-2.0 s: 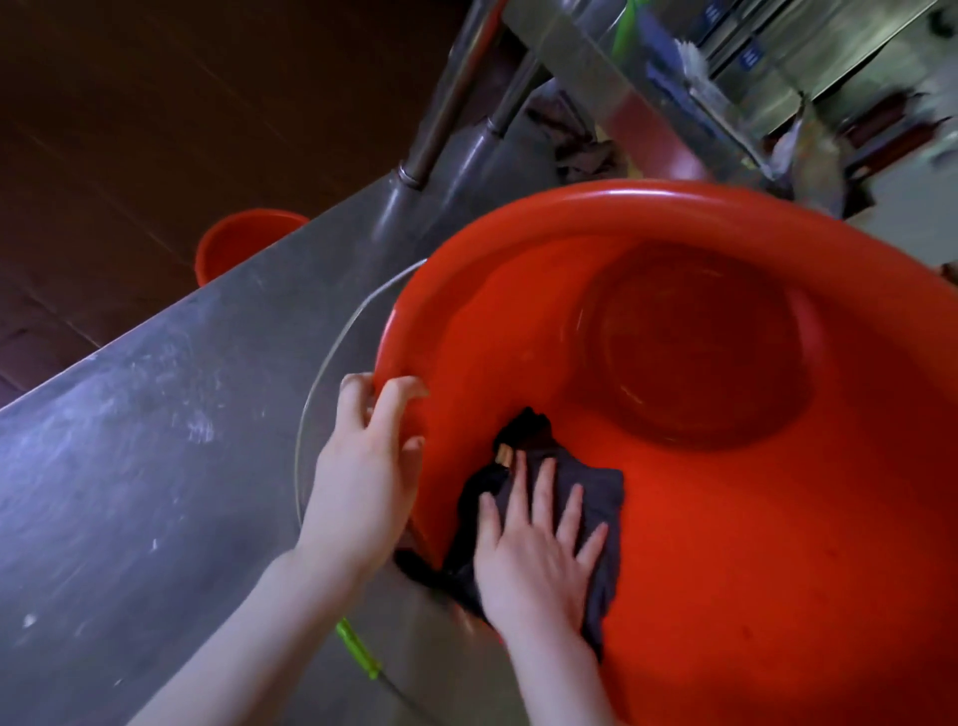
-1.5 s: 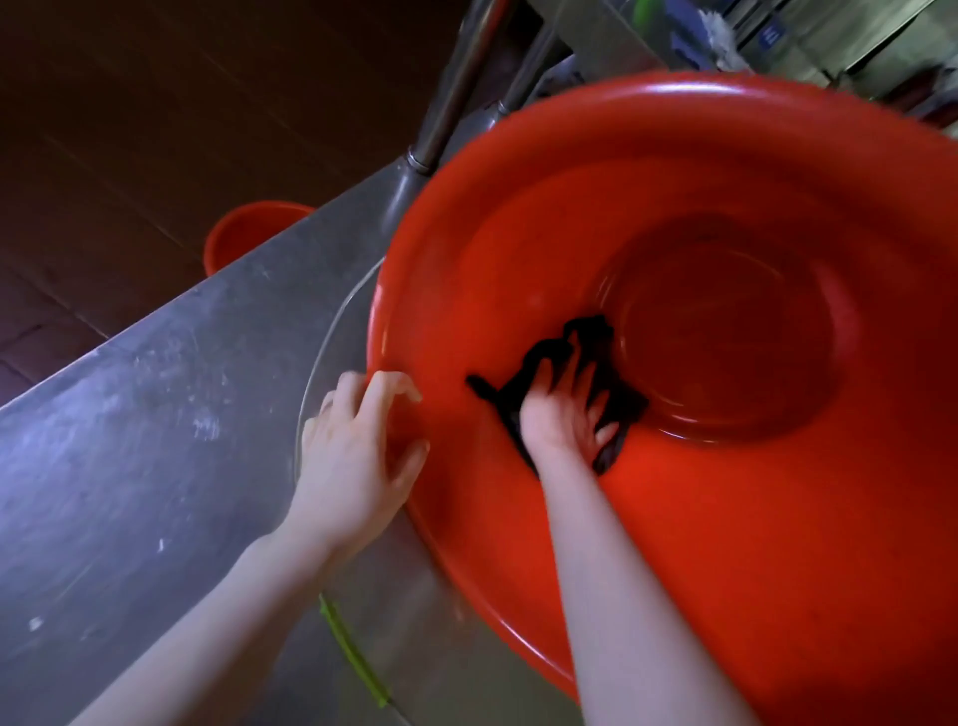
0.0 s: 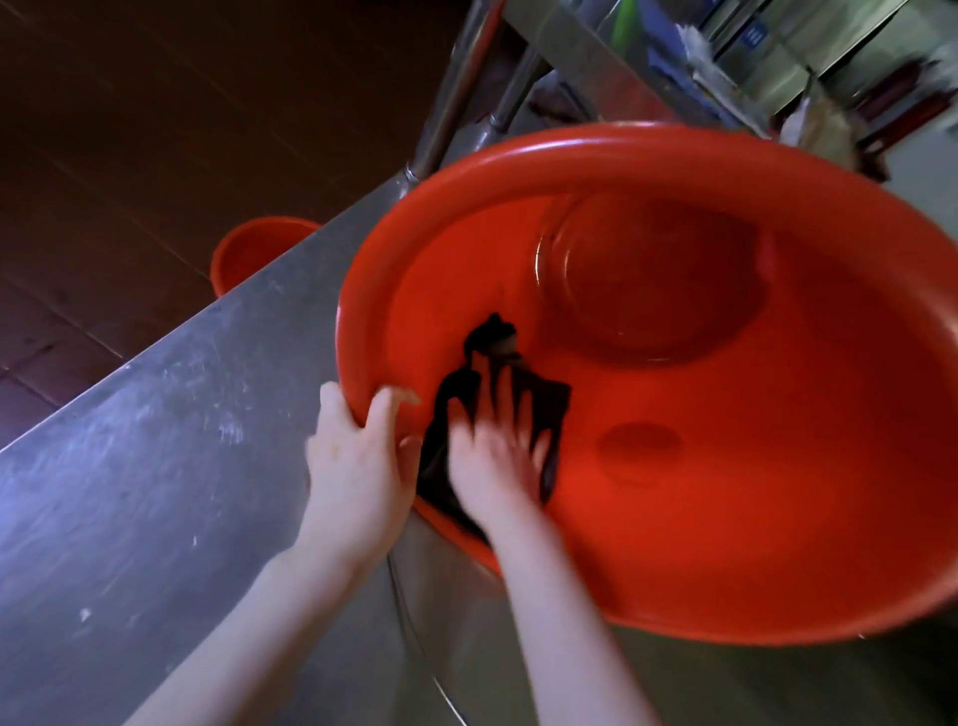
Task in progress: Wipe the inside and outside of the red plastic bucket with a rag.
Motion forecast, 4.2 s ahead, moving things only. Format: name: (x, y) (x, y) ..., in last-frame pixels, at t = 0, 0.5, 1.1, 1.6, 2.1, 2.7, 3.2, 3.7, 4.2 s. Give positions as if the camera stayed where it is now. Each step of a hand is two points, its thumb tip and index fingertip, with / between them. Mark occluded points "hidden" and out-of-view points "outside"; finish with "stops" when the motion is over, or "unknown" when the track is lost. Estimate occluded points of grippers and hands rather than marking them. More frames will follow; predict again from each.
large red plastic bucket: (659, 382) (639, 351) (666, 320) (633, 333) (617, 360) (601, 347) (583, 330) (577, 315) (558, 329)
dark grey and yellow rag: (491, 427) (530, 369) (502, 367) (471, 397) (517, 361) (449, 447) (485, 375) (479, 325) (459, 397)
left hand: (406, 440)/(407, 401) (414, 464)/(415, 432) (399, 487)/(381, 473) (415, 495)/(420, 481) (338, 397)/(354, 344) (337, 450)/(339, 387) (357, 469)/(343, 418) (360, 473)/(345, 432) (235, 336)/(278, 277)
right hand: (453, 405)/(484, 363) (498, 348)/(521, 323) (507, 338)/(516, 305) (442, 366)/(463, 321) (488, 337)/(507, 307) (408, 440)/(440, 380) (457, 351)/(483, 321) (463, 309)/(477, 285) (420, 380)/(446, 335)

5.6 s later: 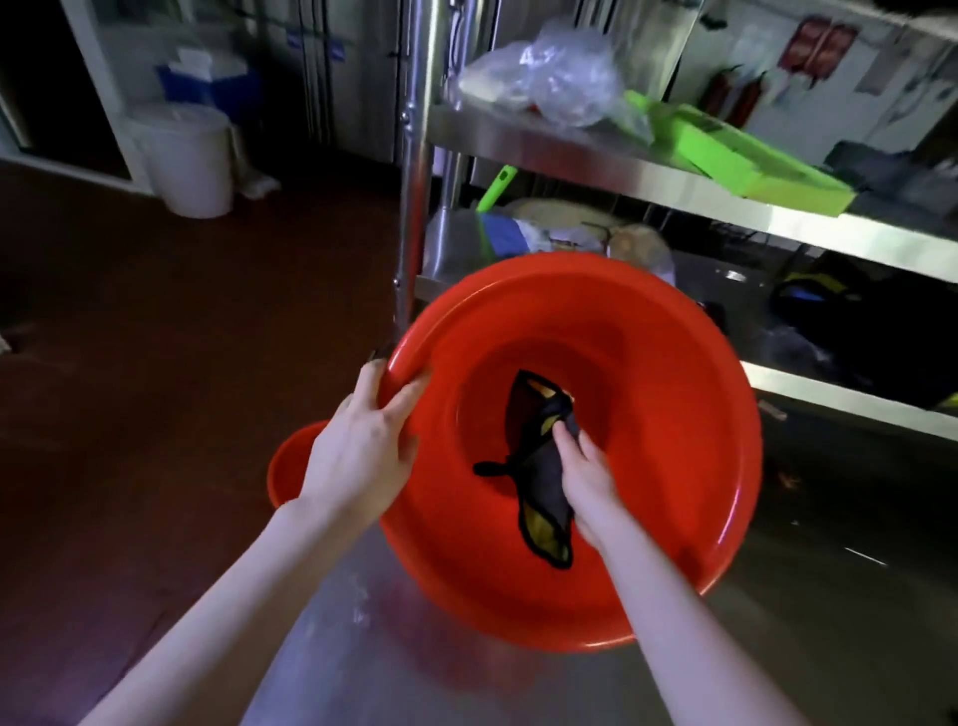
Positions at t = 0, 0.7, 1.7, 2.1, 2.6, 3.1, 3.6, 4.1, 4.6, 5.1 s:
large red plastic bucket: (569, 446) (599, 407) (615, 426) (612, 423) (617, 430) (606, 410) (583, 412) (511, 410) (471, 392) (517, 416)
dark grey and yellow rag: (539, 467) (498, 441) (551, 473) (464, 460) (589, 451) (510, 396) (491, 435) (482, 440) (494, 378) (516, 465)
left hand: (411, 431)/(426, 368) (449, 346)/(487, 305) (472, 367)/(512, 318) (454, 376)/(494, 322) (462, 390)/(495, 337) (442, 384)/(471, 330) (420, 370)/(450, 325) (372, 325)/(407, 289) (341, 331)/(371, 290) (384, 364)/(422, 316)
right hand: (554, 423)/(563, 424) (483, 488)/(464, 441) (556, 484)/(544, 463) (459, 454)/(455, 446) (574, 455)/(578, 428) (483, 415)/(469, 372) (466, 462)/(448, 420) (446, 476)/(435, 449) (468, 390)/(473, 351) (502, 488)/(475, 460)

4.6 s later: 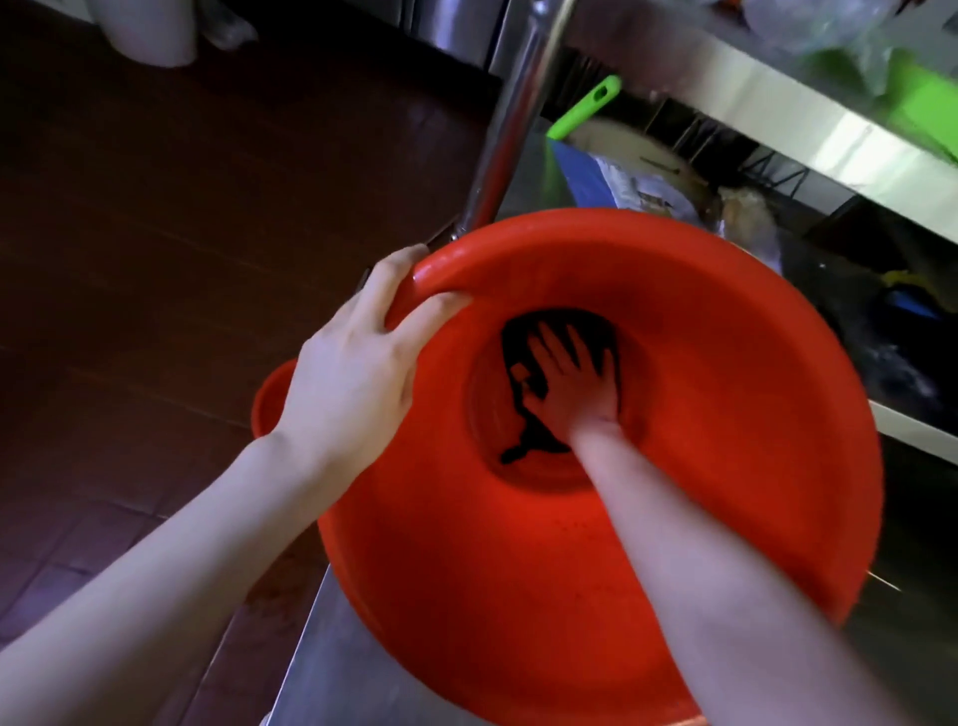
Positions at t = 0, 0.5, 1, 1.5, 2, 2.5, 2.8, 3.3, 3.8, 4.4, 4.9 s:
large red plastic bucket: (599, 464) (660, 510) (692, 515) (722, 520) (734, 527) (760, 525) (771, 535) (789, 525) (809, 568) (764, 557) (789, 651)
dark grey and yellow rag: (557, 374) (566, 476) (633, 407) (555, 470) (609, 507) (685, 455) (676, 470) (591, 416) (711, 498) (719, 554) outside
left hand: (407, 339)/(460, 286) (462, 390)/(529, 335) (497, 400)/(557, 354) (523, 407)/(592, 357) (547, 434)/(606, 379) (567, 465)/(612, 403) (573, 465)/(625, 404) (578, 465)/(638, 400) (583, 475)/(629, 406) (567, 520)/(583, 436) (786, 672)/(707, 564)
right hand: (523, 385)/(532, 335) (548, 501)/(518, 463) (605, 421)/(632, 368) (543, 483)/(562, 453) (613, 497)/(606, 473) (591, 466)/(610, 391) (651, 450)/(677, 439) (571, 442)/(564, 401) (696, 495)/(696, 459) (793, 521)/(740, 479) outside

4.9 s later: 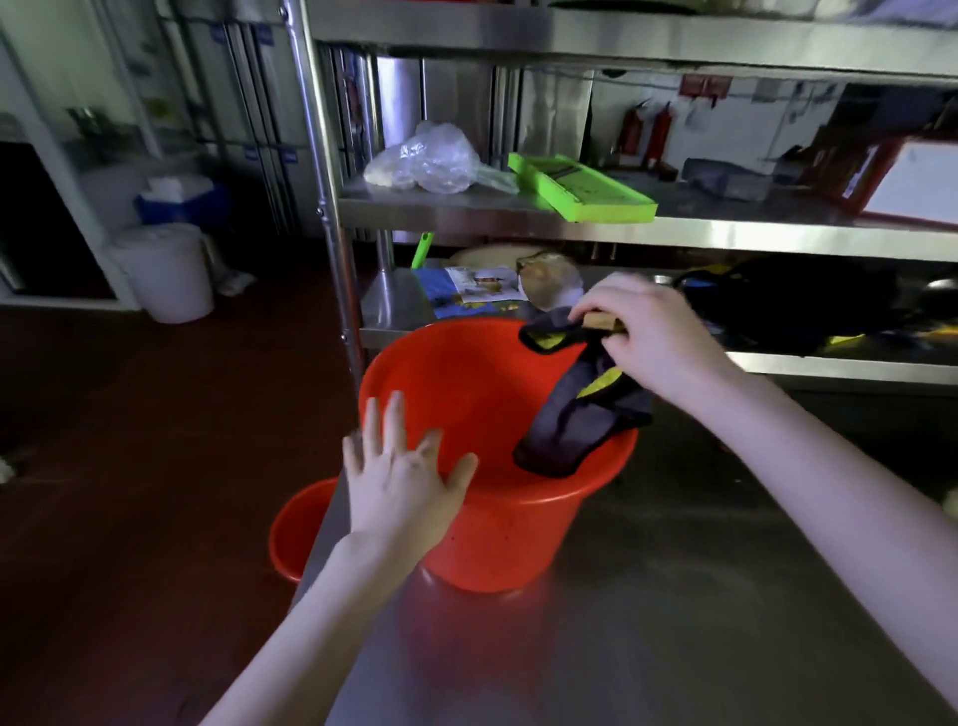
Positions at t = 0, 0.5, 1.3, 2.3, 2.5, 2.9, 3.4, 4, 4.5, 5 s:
large red plastic bucket: (494, 457) (509, 470) (448, 499) (432, 473) (436, 478) (432, 478) (433, 485) (470, 459) (480, 467) (506, 474)
dark grey and yellow rag: (587, 392) (801, 355) (414, 423) (520, 458) (409, 434) (513, 453) (536, 469) (449, 450) (466, 415) (553, 437)
left hand: (472, 455)/(445, 429) (531, 471)/(524, 429) (346, 429)/(364, 424) (344, 393)/(349, 355) (335, 398)/(345, 362) (326, 430)/(336, 390) (315, 459)/(319, 414) (361, 384)/(356, 352) (374, 396)/(380, 364) (405, 424)/(407, 379)
right hand: (622, 336)/(574, 316) (858, 293)/(840, 268) (412, 463)/(378, 442) (479, 415)/(491, 398) (331, 450)/(338, 410) (467, 408)/(484, 396) (496, 428)/(520, 410) (380, 479)/(401, 421) (415, 376)/(433, 355) (519, 385)/(528, 382)

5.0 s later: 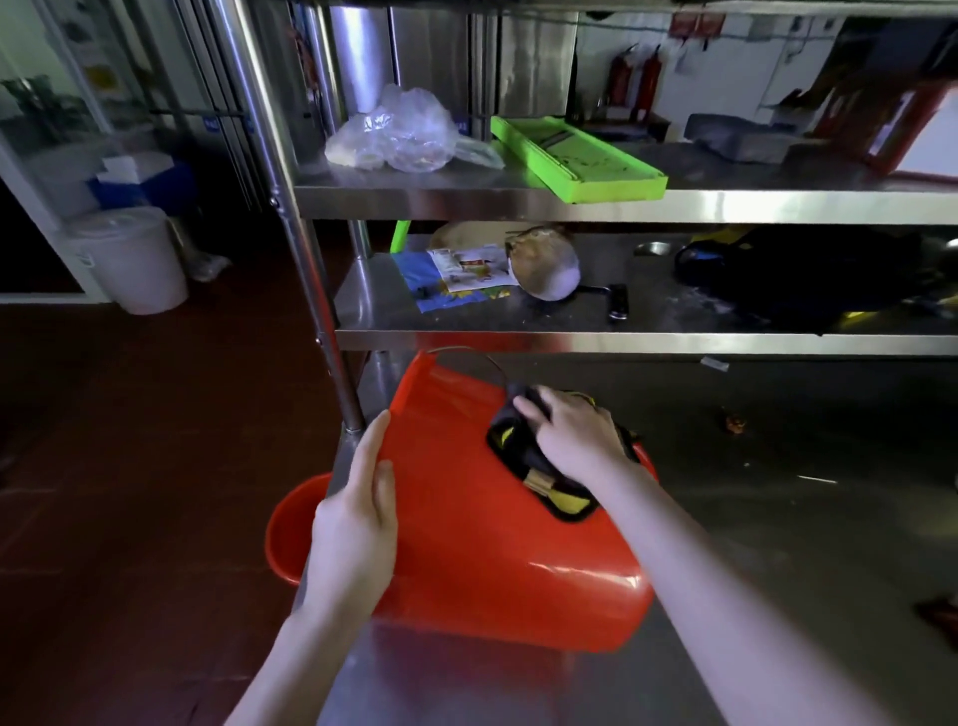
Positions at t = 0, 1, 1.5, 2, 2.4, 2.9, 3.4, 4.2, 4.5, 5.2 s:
large red plastic bucket: (509, 516) (516, 547) (513, 552) (500, 567) (489, 569) (463, 552) (452, 496) (448, 505) (432, 505) (435, 561)
dark grey and yellow rag: (557, 452) (499, 482) (481, 507) (477, 550) (482, 507) (447, 463) (542, 458) (402, 472) (527, 459) (404, 528)
left hand: (386, 468)/(386, 410) (360, 523)/(369, 469) (357, 550)/(363, 492) (391, 400)/(367, 405) (387, 443)/(338, 421) (299, 462)/(289, 421) (316, 495)/(304, 439) (303, 502)/(293, 440) (289, 503)/(273, 445) (328, 442)/(283, 351)
right hand: (517, 397)/(527, 388) (439, 458)/(461, 404) (409, 500)/(432, 433) (397, 587)/(425, 495) (404, 484)/(408, 428) (382, 419)/(403, 391) (510, 440)/(522, 392) (316, 487)/(331, 427) (488, 423)/(510, 398) (315, 565)/(337, 479)

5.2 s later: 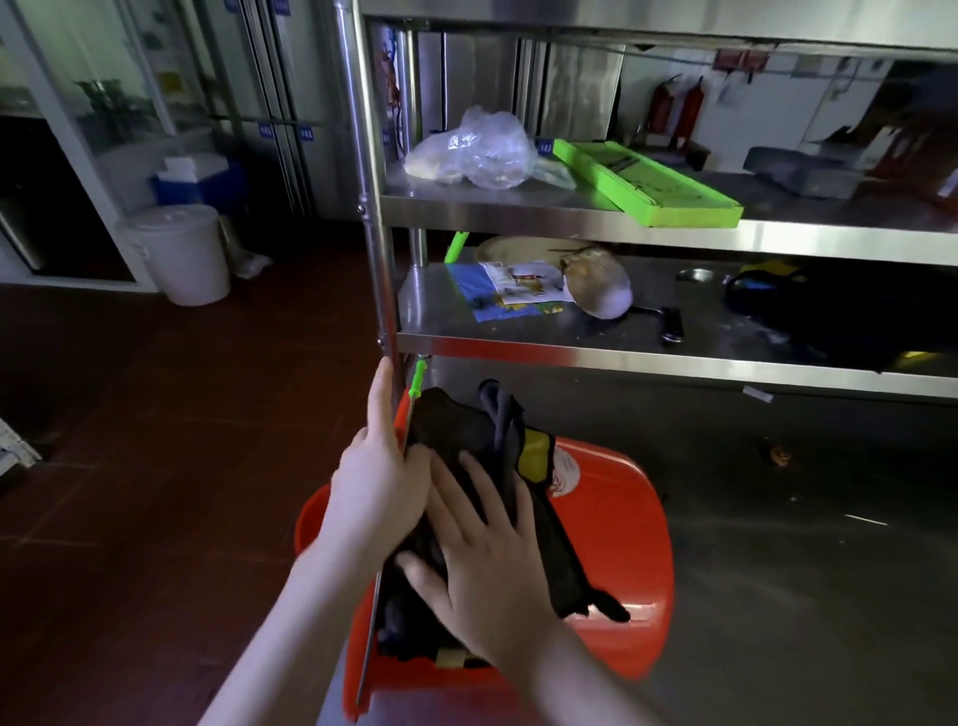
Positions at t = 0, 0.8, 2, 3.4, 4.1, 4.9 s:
large red plastic bucket: (516, 557) (518, 564) (504, 528) (513, 532) (477, 553) (465, 569)
dark grey and yellow rag: (482, 524) (515, 542) (539, 488) (586, 490) (425, 556) (505, 530)
left hand: (416, 435)/(387, 347) (389, 481)/(411, 421) (376, 539)/(381, 490) (390, 585)/(402, 494) (379, 438)/(346, 377) (341, 476)/(337, 421)
right hand: (400, 551)/(420, 472) (445, 585)/(463, 494) (495, 435)/(509, 411) (562, 444)/(577, 425) (356, 628)/(363, 536) (450, 521)/(466, 459)

